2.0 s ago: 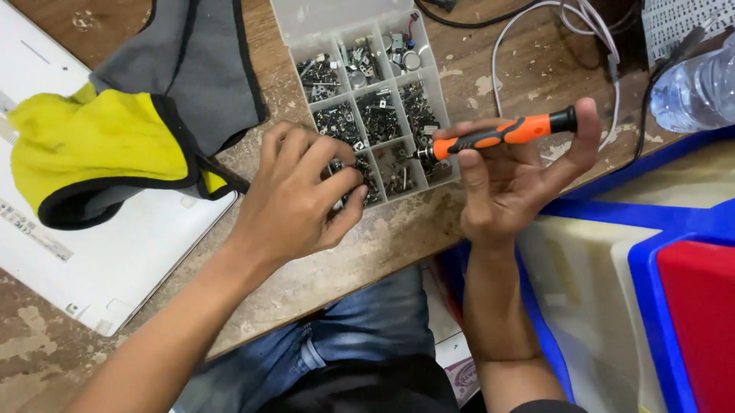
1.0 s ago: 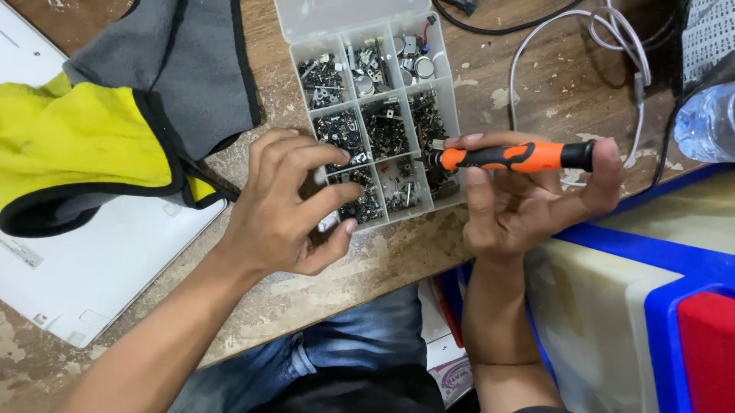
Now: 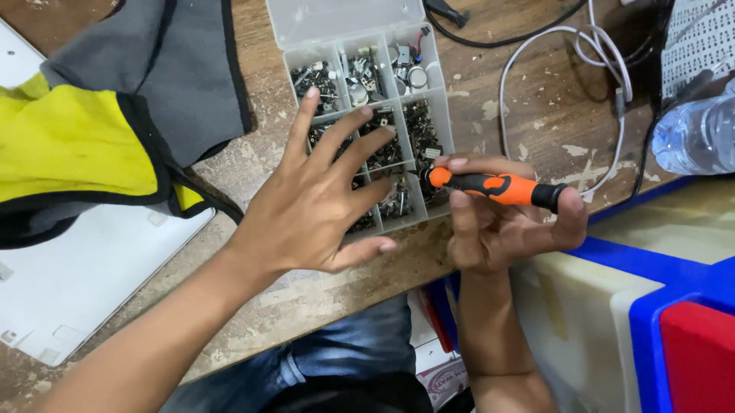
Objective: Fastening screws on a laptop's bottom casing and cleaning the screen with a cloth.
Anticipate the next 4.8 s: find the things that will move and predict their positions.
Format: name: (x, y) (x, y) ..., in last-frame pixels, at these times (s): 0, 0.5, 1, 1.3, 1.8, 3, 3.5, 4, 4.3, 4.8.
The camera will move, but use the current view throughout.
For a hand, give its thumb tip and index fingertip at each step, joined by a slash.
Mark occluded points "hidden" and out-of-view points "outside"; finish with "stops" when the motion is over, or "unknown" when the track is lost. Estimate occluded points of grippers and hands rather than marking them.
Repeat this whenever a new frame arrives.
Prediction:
orange and black screwdriver: (491, 187) (495, 188) (463, 176) (476, 177) (476, 179) (475, 182) (463, 204) (384, 200) (407, 185) (460, 166)
left hand: (401, 250)/(385, 187) (385, 242)/(386, 173) (312, 186)/(333, 178) (306, 189)/(332, 187) (347, 213)/(336, 202) (319, 234)/(330, 202) (339, 241)/(332, 215) (295, 193)/(312, 194) (332, 193)/(337, 188) (367, 212)/(365, 164)
right hand: (466, 190)/(564, 198) (468, 187)/(571, 197) (437, 187)/(525, 163) (450, 185)/(543, 167) (451, 187)/(549, 164) (453, 187)/(554, 166) (435, 208)/(535, 206) (374, 211)/(399, 190) (389, 198)/(450, 168) (441, 178)/(557, 133)

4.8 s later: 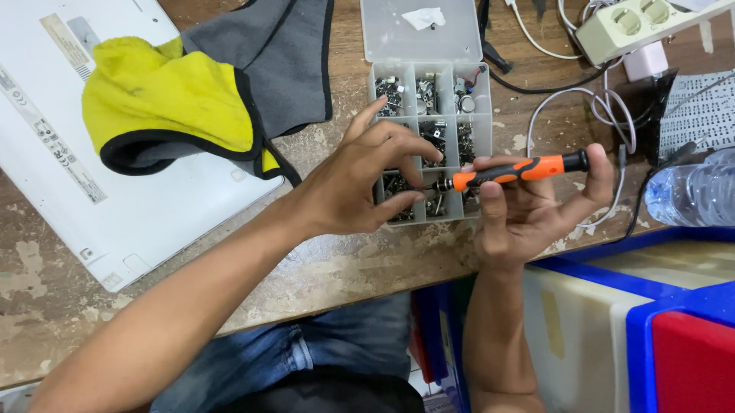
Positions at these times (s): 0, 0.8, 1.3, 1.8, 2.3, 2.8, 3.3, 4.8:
orange and black screwdriver: (511, 172) (523, 161) (526, 163) (538, 165) (529, 164) (455, 184) (438, 210) (463, 185)
left hand: (422, 202)/(437, 158) (422, 194)/(446, 149) (422, 171)/(441, 129) (432, 174)/(434, 105) (436, 195)/(441, 170) (340, 228)/(340, 222) (223, 286)/(223, 281) (374, 218)/(397, 200)
right hand: (494, 179)/(592, 155) (505, 166)/(605, 145) (513, 165)/(611, 149) (531, 169)/(626, 160) (526, 167)/(617, 151) (446, 194)/(547, 161) (432, 213)/(541, 200) (448, 199)/(491, 180)

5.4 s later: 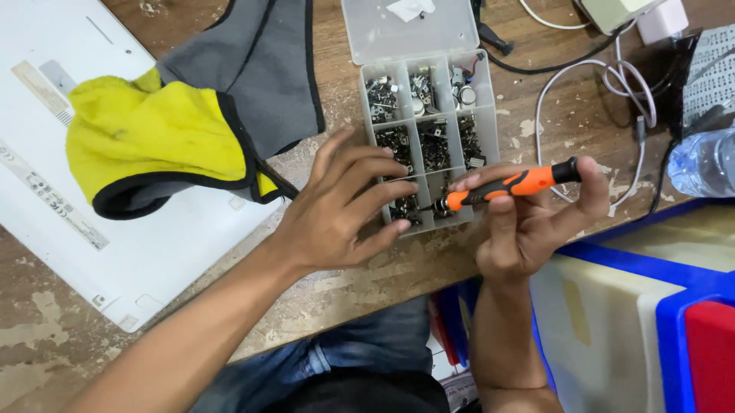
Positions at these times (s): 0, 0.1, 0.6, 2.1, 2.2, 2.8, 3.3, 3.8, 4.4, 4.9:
orange and black screwdriver: (509, 187) (512, 181) (512, 180) (503, 179) (517, 173) (453, 44) (487, 56) (461, 77) (440, 94) (444, 91)
left hand: (408, 222)/(410, 191) (419, 223)/(420, 181) (413, 210)/(422, 188) (386, 214)/(388, 183) (379, 202)/(383, 158) (376, 180)/(392, 134) (369, 192)/(390, 157) (371, 176)/(377, 132) (369, 188)/(383, 139) (368, 202)/(389, 156)
right hand: (505, 195)/(579, 166) (513, 190)/(592, 158) (511, 187)/(589, 160) (493, 186)/(567, 176) (507, 177)/(589, 162) (429, 75)/outside (457, 89)/(483, 10) (443, 111)/(459, 44) (424, 123)/(432, 73) (424, 116)/(430, 60)

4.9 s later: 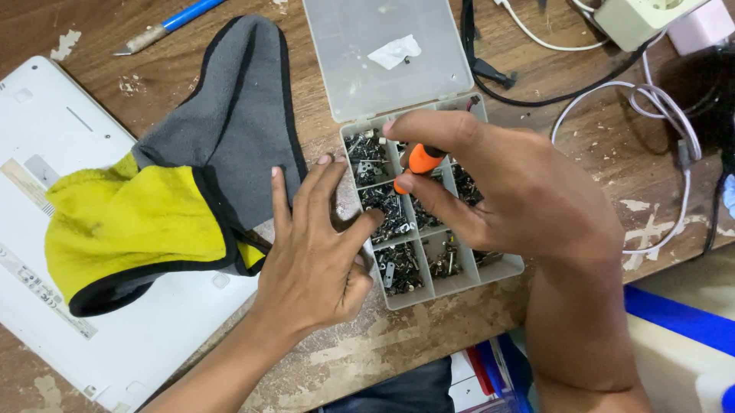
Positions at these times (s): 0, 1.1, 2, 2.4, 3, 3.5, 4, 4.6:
orange and black screwdriver: (421, 161) (513, 135) (510, 147) (516, 143) (528, 143) (521, 148) (526, 148) (603, 170)
left hand: (358, 268)/(378, 216) (353, 267)/(379, 220) (355, 267)/(396, 210) (358, 267)/(385, 210) (353, 269)/(384, 211) (354, 268)/(385, 211) (353, 270)/(382, 210) (389, 253)/(372, 192)
right hand: (404, 186)/(400, 132) (487, 141)/(513, 109) (495, 166)/(503, 130) (503, 159)/(515, 131) (512, 157)/(524, 132) (506, 164)/(515, 138) (511, 163)/(523, 141) (599, 170)/(701, 120)

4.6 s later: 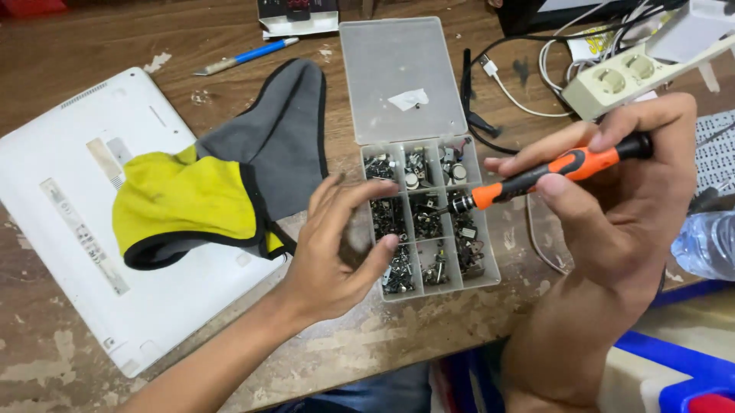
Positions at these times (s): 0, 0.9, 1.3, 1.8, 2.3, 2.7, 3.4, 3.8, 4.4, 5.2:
orange and black screwdriver: (549, 173) (553, 170) (553, 166) (535, 170) (524, 189) (344, 293) outside outside outside (55, 378)
left hand: (397, 238)/(389, 189) (437, 235)/(413, 180) (431, 227)/(418, 193) (441, 224)/(438, 218) (426, 228)/(415, 224) (288, 306)/(275, 305) outside outside (93, 411)/(40, 392) (90, 407)/(87, 402)
right hand: (546, 172)/(603, 144) (554, 166)/(615, 142) (552, 158)/(611, 138) (527, 168)/(574, 145) (521, 186)/(571, 167) (352, 290)/(391, 274) outside outside outside (105, 386)/(3, 394)

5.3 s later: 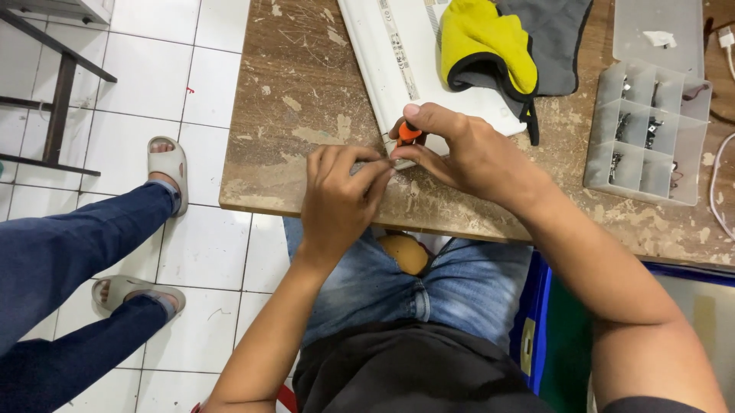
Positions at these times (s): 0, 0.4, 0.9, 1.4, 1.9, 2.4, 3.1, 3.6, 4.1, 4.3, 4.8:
orange and black screwdriver: (409, 130) (391, 164) (384, 145) (525, 110) (634, 156) outside outside outside outside outside outside
clear plastic screw organizer box: (648, 126) (648, 126) (648, 126) (648, 126) (648, 126) (648, 126) (609, 126) (655, 138) (678, 98) (690, 74) (685, 62)
left hand: (393, 170)/(386, 165) (390, 169)/(381, 163) (390, 173)/(380, 162) (397, 171)/(389, 152) (539, 174)/(539, 166) (672, 165)/(669, 160) (638, 30)/outside (632, 150)/(662, 155) (662, 160)/(668, 155) (662, 137)/(669, 128) (547, 59)/outside
right hand: (400, 162)/(415, 118) (409, 170)/(392, 145) (393, 159)/(372, 129) (492, 120)/(585, 82) (620, 153)/(702, 148) outside outside outside outside (707, 148)/(730, 115) (664, 142)/(690, 105)

